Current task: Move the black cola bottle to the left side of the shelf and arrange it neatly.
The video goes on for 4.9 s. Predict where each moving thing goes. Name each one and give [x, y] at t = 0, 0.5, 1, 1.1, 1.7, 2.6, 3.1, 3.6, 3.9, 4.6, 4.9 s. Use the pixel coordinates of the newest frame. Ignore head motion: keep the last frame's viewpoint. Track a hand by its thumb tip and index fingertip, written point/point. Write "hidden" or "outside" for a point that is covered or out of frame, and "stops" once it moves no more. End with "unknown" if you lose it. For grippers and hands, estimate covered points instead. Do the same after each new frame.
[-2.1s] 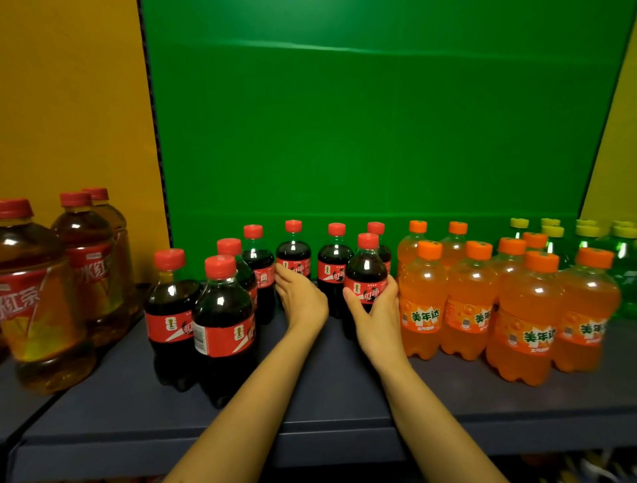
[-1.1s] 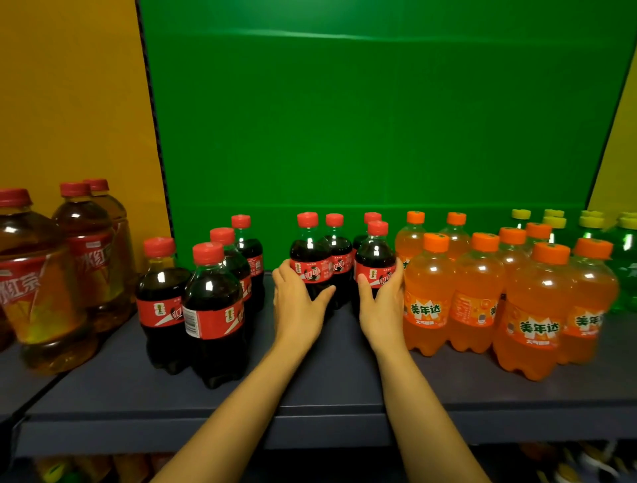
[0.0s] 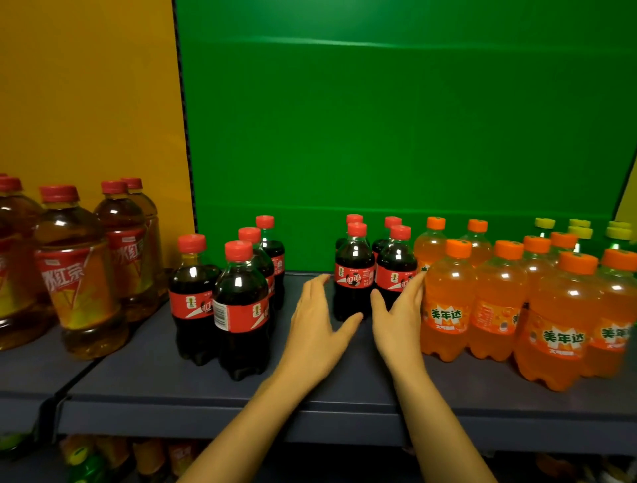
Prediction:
small cola bottle with red cap: [241, 310] [242, 310] [346, 286] [369, 288] [393, 299] [309, 282] [310, 262] [311, 259] [309, 251] stops
small cola bottle with red cap: [259, 271] [259, 271] [259, 271] [259, 271] [264, 278] [279, 262] [272, 257] [275, 256] [274, 249] stops
small cola bottle with red cap: [270, 261] [270, 261] [270, 261] [270, 261] [270, 261] [270, 261] [270, 261] [270, 261] [270, 261] [270, 261] [219, 252]
small cola bottle with red cap: [194, 300] [194, 300] [194, 300] [194, 300] [194, 300] [194, 300] [194, 300] [194, 300] [194, 300] [175, 288] [167, 289]
left hand: [362, 307]/[332, 268] [215, 339]/[210, 329] [278, 342]/[233, 288] [288, 337]/[231, 288] [284, 299]/[245, 278] [290, 281]/[269, 268] [284, 275]/[260, 266] [282, 278]/[259, 258] [270, 290]/[275, 264] [204, 303]/[161, 270] [197, 302]/[155, 270]
right hand: [373, 287]/[425, 263] [214, 347]/[252, 291] [315, 311]/[356, 273] [336, 311]/[379, 275] [361, 320]/[401, 283] [281, 302]/[320, 268] [287, 278]/[327, 262] [289, 281]/[334, 261] [285, 287]/[326, 257] [224, 248]/[247, 216] [207, 260]/[241, 221]

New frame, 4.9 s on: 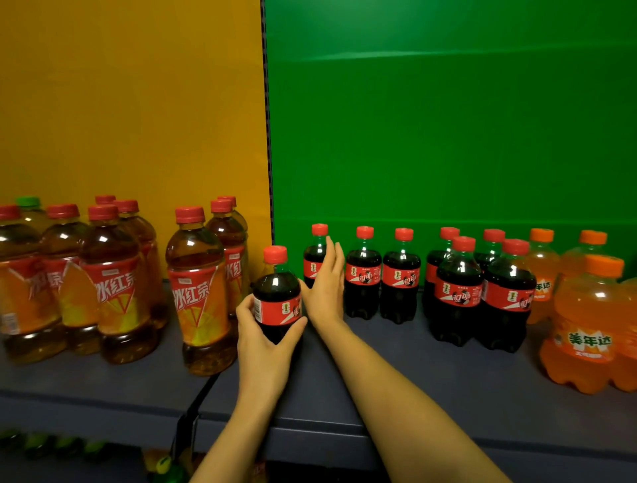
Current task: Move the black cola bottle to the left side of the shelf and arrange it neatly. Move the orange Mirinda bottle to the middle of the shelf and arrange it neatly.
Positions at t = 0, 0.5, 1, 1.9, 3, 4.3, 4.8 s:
small cola bottle with red cap: [317, 268] [331, 281] [405, 295] [400, 292] stops
small cola bottle with red cap: [277, 306] [277, 307] [345, 293] [354, 287] [333, 275] stops
left hand: [306, 320]/[264, 286] [303, 320]/[262, 286] [367, 313]/[335, 278] [380, 302]/[342, 266] outside outside/[606, 277] outside
right hand: [297, 275]/[329, 236] [308, 295]/[347, 259] [382, 305]/[428, 271] [388, 308]/[435, 281] outside outside outside

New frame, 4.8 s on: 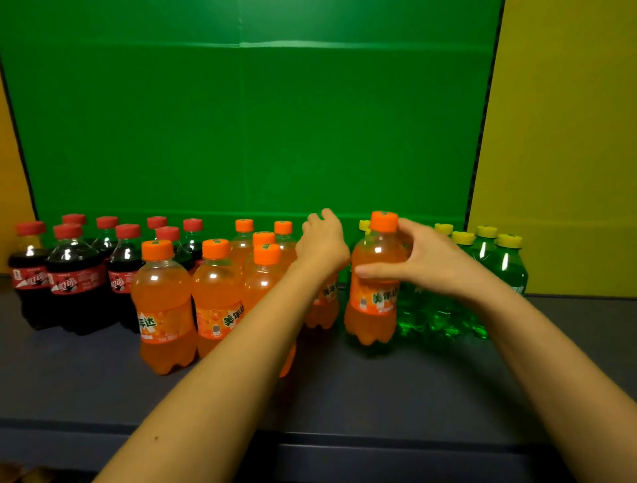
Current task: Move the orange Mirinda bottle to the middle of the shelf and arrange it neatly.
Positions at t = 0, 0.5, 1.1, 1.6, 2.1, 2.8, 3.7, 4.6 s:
orange Mirinda bottle: [377, 279] [350, 208] [326, 230] [330, 255] [328, 266] [327, 268] [327, 268] [324, 265]
orange Mirinda bottle: [322, 289] [313, 275] [306, 265] [299, 259] [296, 247] stops
orange Mirinda bottle: [243, 247] [243, 247] [243, 247] [243, 247] [243, 247] [225, 253] [216, 251] [199, 250]
orange Mirinda bottle: [284, 245] [284, 245] [284, 245] [284, 245] [284, 245] [257, 239] [238, 230] [216, 236]
left hand: [334, 248]/[324, 219] [320, 266]/[328, 238] [313, 253]/[324, 236] [305, 253]/[307, 228] [292, 221]/[290, 203] [235, 237]/[238, 223] [234, 238]/[241, 225] [297, 243]/[306, 227]
right hand: [352, 275]/[365, 233] [336, 197]/[340, 176] [307, 223]/[323, 205] [311, 254]/[336, 219] [301, 254]/[329, 219] [257, 227]/[263, 222] [263, 225]/[268, 213] [320, 259]/[316, 237]

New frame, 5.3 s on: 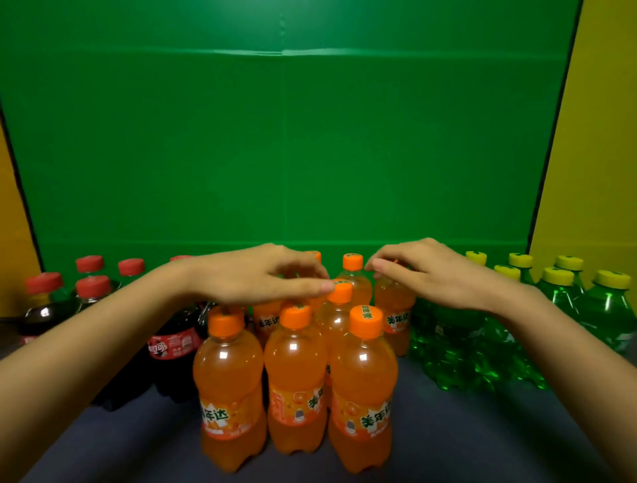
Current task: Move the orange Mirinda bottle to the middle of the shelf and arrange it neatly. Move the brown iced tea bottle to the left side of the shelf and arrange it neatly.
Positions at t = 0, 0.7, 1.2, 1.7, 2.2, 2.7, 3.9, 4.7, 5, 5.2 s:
orange Mirinda bottle: [363, 388] [403, 360] [403, 330] [400, 335] [400, 335] [400, 335] [400, 335] [400, 335] [400, 335] hidden
orange Mirinda bottle: [337, 314] [342, 349] [356, 335] stops
orange Mirinda bottle: [297, 379] [297, 379] [297, 379] [297, 379] [304, 360] [311, 338] [311, 330] stops
orange Mirinda bottle: [230, 390] [230, 390] [230, 390] [230, 390] [231, 385] [267, 355] [256, 336] stops
left hand: [336, 287]/[339, 283] [345, 338]/[352, 312] [367, 324]/[367, 297] [360, 282]/[330, 256] [256, 452]/[215, 382] [275, 398]/[243, 381] [168, 358]/[149, 341] [146, 347]/[134, 294] outside outside
right hand: [365, 261]/[361, 268] [388, 371]/[386, 309] [386, 330]/[408, 283] [376, 320]/[375, 269] [281, 414]/[312, 337] [296, 380]/[321, 385] [218, 363]/[234, 340] [163, 365]/[198, 304] [91, 371]/[93, 352] outside

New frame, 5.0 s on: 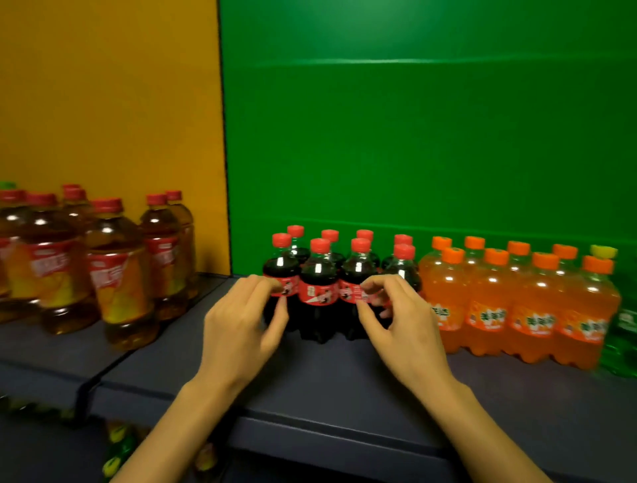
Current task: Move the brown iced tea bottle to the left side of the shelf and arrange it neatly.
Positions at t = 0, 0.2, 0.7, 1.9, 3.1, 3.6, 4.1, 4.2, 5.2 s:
iced tea bottle with red cap: [119, 274] [119, 274] [109, 274] [122, 243] [65, 226] stops
iced tea bottle with red cap: [164, 257] [164, 257] [164, 257] [181, 248] [188, 245] [157, 242] [156, 208] stops
iced tea bottle with red cap: [183, 237] [183, 237] [183, 237] [183, 237] [166, 243] [137, 238] [132, 221] stops
iced tea bottle with red cap: [55, 264] [55, 264] [55, 264] [55, 264] [55, 264] [55, 264] [57, 259] [62, 259] [170, 258]
iced tea bottle with red cap: [14, 257] [14, 257] [14, 257] [14, 257] [14, 257] [14, 257] [14, 257] [17, 251] [69, 258]
left hand: [281, 294]/[279, 291] [173, 306]/[169, 303] [134, 314]/[113, 263] [142, 270]/[116, 239] [168, 267]/[160, 248] [136, 268]/[133, 241] outside [10, 282]/outside [70, 287]/[57, 255]
right hand: [358, 301]/[359, 287] [273, 307]/[270, 296] [164, 274]/[188, 251] [156, 266]/[190, 244] [162, 260]/[203, 243] [144, 241]/[169, 219] [12, 274]/[57, 244] [6, 281]/[63, 245] [143, 279]/[175, 251]

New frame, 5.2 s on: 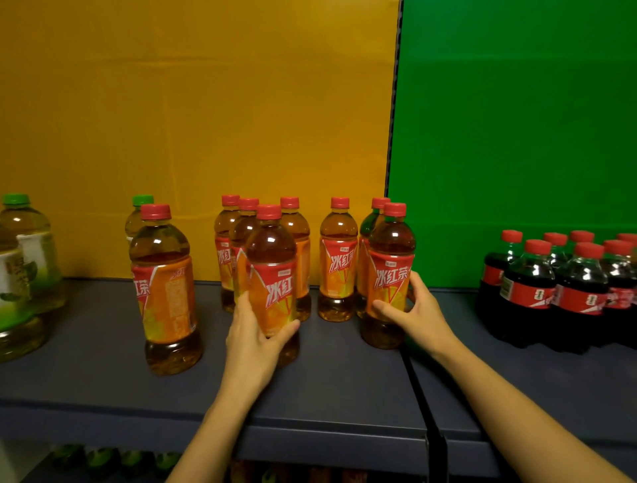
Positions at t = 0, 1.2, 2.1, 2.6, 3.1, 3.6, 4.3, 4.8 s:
iced tea bottle with red cap: [296, 256] [296, 256] [292, 253] [291, 257] [291, 258] [260, 258] stops
iced tea bottle with red cap: [272, 285] [341, 274] stops
iced tea bottle with red cap: [164, 290] [164, 290] [164, 290] [164, 290] [164, 290] [164, 290] [159, 274] [159, 274]
iced tea bottle with red cap: [245, 254] [245, 254] [257, 260] [255, 257] [253, 258] [247, 259] stops
left hand: [299, 321]/[261, 283] [343, 293]/[312, 272] [279, 275]/[241, 244] [272, 272]/[240, 251] [268, 272]/[232, 251] [175, 294]/[161, 272] [174, 276]/[150, 249] [173, 275]/[149, 247]
right hand: [370, 303]/[387, 267] [390, 287]/[425, 254] [280, 274]/[310, 244] [270, 283]/[311, 254] [273, 284]/[307, 254] [236, 270]/[240, 236] [205, 228]/[231, 203] [196, 232]/[215, 204]

